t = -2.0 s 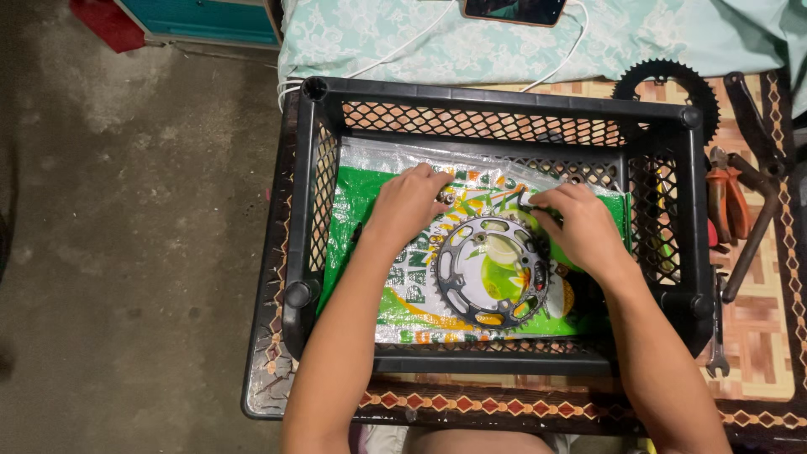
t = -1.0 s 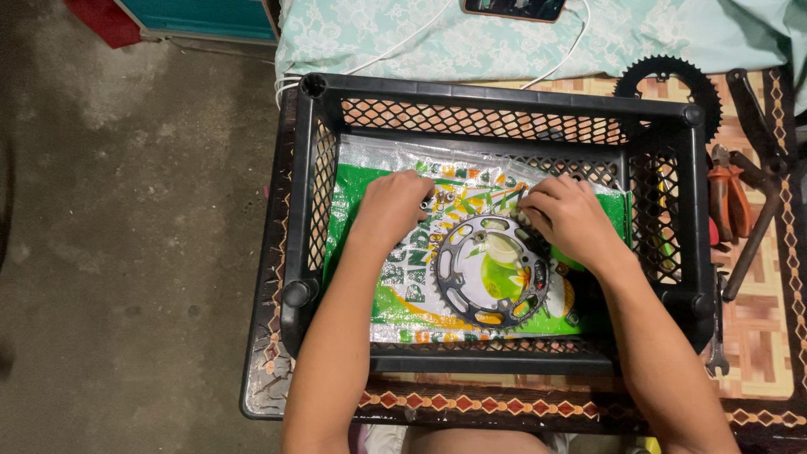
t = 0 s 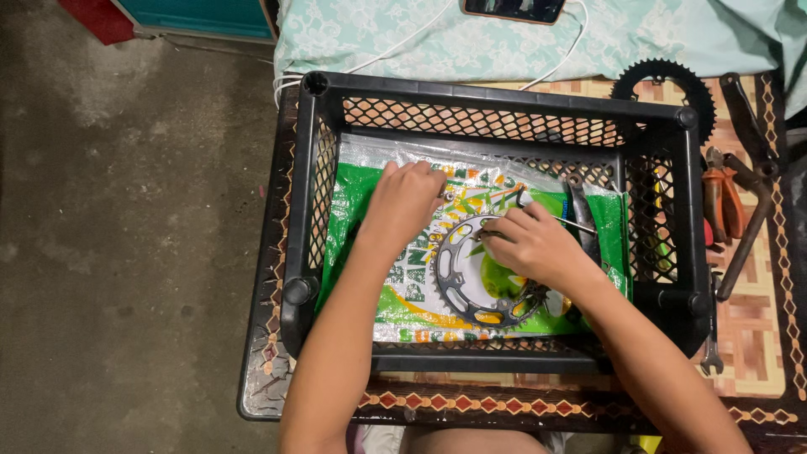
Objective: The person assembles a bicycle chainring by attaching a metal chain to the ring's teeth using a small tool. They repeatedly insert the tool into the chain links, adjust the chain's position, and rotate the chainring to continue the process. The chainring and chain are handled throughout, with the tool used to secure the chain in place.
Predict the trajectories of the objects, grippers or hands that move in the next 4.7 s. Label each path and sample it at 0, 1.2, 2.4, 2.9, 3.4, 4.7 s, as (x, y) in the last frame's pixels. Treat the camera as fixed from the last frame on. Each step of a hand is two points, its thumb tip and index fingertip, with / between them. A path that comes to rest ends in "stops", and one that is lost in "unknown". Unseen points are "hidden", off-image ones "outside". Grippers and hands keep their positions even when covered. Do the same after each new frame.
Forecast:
toothed metal bicycle chainring assembly: (489, 271) (489, 271) (492, 275) (561, 236) (578, 221) (511, 172)
left hand: (439, 202)/(437, 190) (425, 212)/(419, 193) (476, 243)/(470, 245) (479, 210)/(475, 170) (509, 206)/(508, 179) (458, 167)/(461, 159)
right hand: (497, 252)/(494, 243) (483, 240)/(483, 231) (505, 246)/(509, 221) (528, 242)/(519, 230) (524, 234)/(509, 238) (655, 155)/(655, 155)

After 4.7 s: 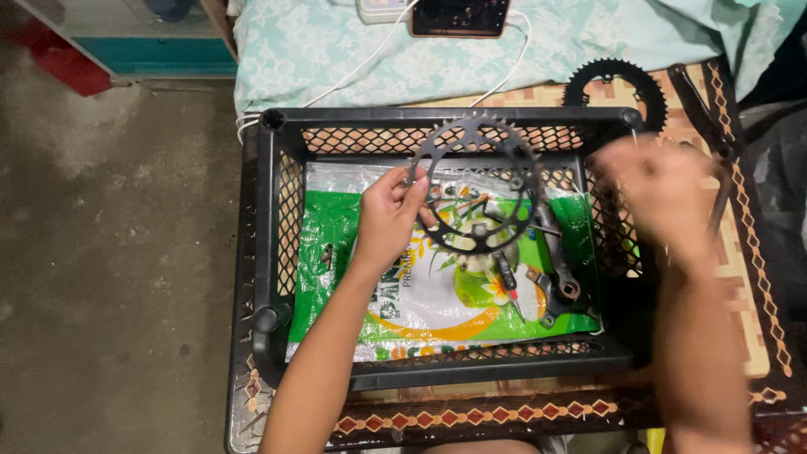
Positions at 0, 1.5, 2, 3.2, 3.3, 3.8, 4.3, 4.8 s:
toothed metal bicycle chainring assembly: (475, 184) (468, 178) (493, 191) (528, 182) (522, 182) (509, 200) (537, 181) (529, 193)
left hand: (425, 183)/(428, 176) (420, 184)/(420, 175) (441, 195)/(445, 186) (423, 182)/(416, 169) (430, 190)/(427, 171) (447, 206)/(441, 210) (400, 178)/(395, 186) (398, 227)/(394, 210)
right hand: (611, 157)/(611, 157) (649, 127)/(646, 114) (548, 176)/(537, 169) (594, 170)/(584, 156) (589, 174)/(576, 159) (570, 181)/(556, 169) (603, 169)/(594, 159) (588, 174)/(579, 168)

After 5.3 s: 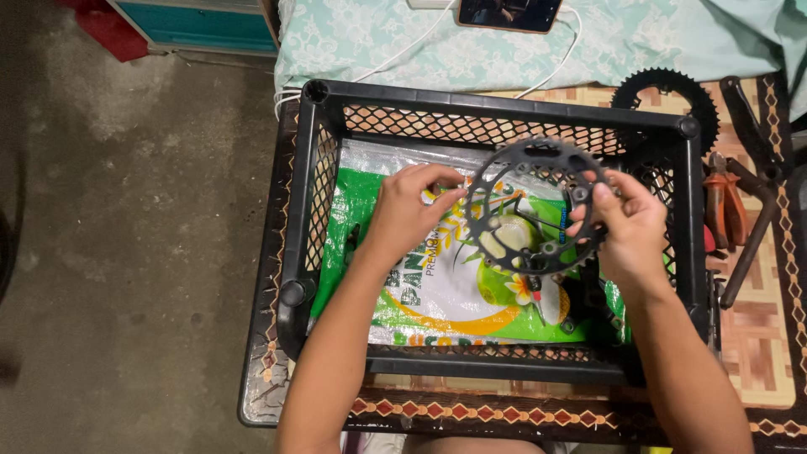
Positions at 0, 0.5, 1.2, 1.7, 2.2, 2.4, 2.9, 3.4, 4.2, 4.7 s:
toothed metal bicycle chainring assembly: (536, 208) (520, 226) (522, 232) (523, 231) (521, 226) (506, 207) (448, 165) (452, 155) (442, 148) (410, 130)
left hand: (461, 193)/(456, 179) (487, 205)/(486, 190) (479, 210)/(496, 199) (491, 216)/(502, 203) (490, 197)/(481, 192) (474, 188)/(466, 181) (434, 157)/(434, 153) (458, 172)/(457, 171) (450, 167)/(453, 163) (439, 154)/(447, 159)
right hand: (597, 187)/(586, 176) (573, 200)/(560, 192) (573, 204)/(558, 195) (575, 199)/(558, 192) (577, 181)/(553, 176) (561, 139)/(530, 147) (456, 218)/(455, 198) (486, 269)/(484, 257) (439, 249)/(436, 240) (453, 245)/(441, 230)

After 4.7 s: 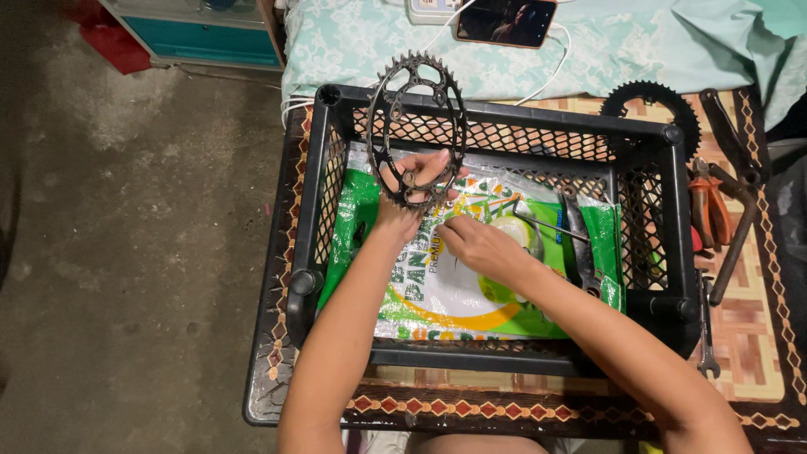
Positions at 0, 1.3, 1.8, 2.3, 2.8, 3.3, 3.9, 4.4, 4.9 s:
toothed metal bicycle chainring assembly: (416, 132) (477, 172) (485, 174) (493, 175) (484, 168) (491, 173) (486, 172) (481, 168) (469, 157)
L-shaped hex key: (551, 227) hidden hidden hidden hidden hidden hidden hidden (572, 183)
left hand: (443, 155)/(450, 161) (497, 194)/(501, 204) (497, 192)/(503, 199) (500, 193)/(511, 202) (496, 188)/(505, 196) (502, 189)/(509, 207) (499, 188)/(506, 201) (494, 184)/(494, 196) (487, 179)/(492, 185)
right hand: (454, 243)/(443, 229) (508, 204)/(510, 192) (511, 200)/(516, 189) (506, 193)/(520, 207) (520, 199)/(525, 190) (512, 198)/(522, 198) (518, 199)/(523, 197) (532, 217)/(538, 204) (585, 184)/(588, 180)

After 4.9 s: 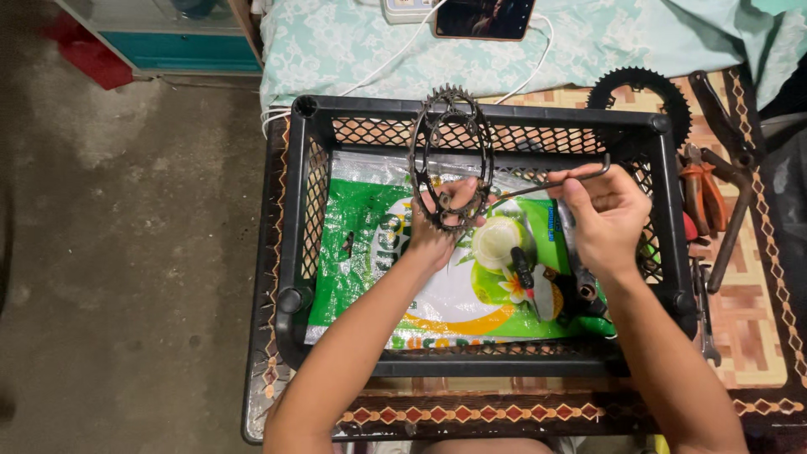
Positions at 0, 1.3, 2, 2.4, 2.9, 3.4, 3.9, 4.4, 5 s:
L-shaped hex key: (552, 184) (547, 187) (544, 187) (545, 189) (544, 193) (539, 192) (522, 194) (523, 191) (532, 190)
left hand: (470, 181)/(476, 186) (481, 189)/(488, 197) (477, 185)/(488, 195) (482, 190)/(488, 199) (483, 192)/(489, 202) (476, 185)/(483, 193) (473, 185)/(478, 190) (467, 183)/(472, 188) (478, 186)/(481, 197)
right hand: (568, 181)/(571, 176) (546, 189)/(551, 182) (536, 192)/(535, 184) (535, 188)/(543, 187) (525, 191)/(536, 197) (557, 215)/(547, 177) (571, 188)/(555, 200) (581, 170)/(554, 189) (607, 180)/(580, 188)

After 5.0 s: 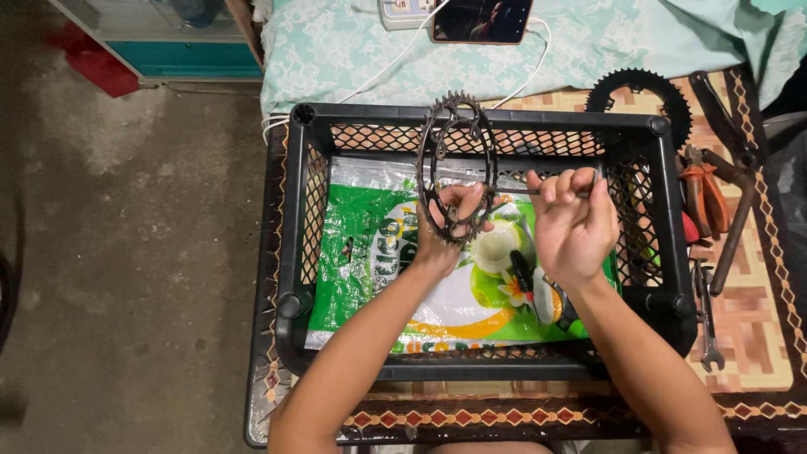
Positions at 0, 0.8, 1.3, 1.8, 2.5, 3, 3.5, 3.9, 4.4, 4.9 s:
toothed metal bicycle chainring assembly: (456, 169) (449, 169) (442, 163) (438, 155) (449, 162) (450, 162) (448, 166) (444, 163) (438, 155) (405, 141)
L-shaped hex key: (530, 192) (531, 193) (513, 190) (512, 182) (510, 183) (510, 184) (509, 188) (507, 187) (510, 190) (561, 177)
left hand: (476, 188)/(480, 198) (472, 188)/(472, 200) (456, 183)/(459, 189) (453, 177)/(452, 183) (458, 180)/(462, 178) (457, 177)/(461, 174) (458, 183)/(464, 174) (456, 180)/(463, 178) (451, 174)/(458, 182) (436, 166)/(439, 177)
right hand: (605, 181)/(578, 190) (561, 192)/(567, 181) (538, 187)/(541, 205) (545, 181)/(532, 192) (556, 181)/(535, 206) (550, 181)/(531, 207) (554, 190)/(545, 220) (549, 186)/(541, 214) (560, 188)/(552, 224) (552, 182)/(555, 196)

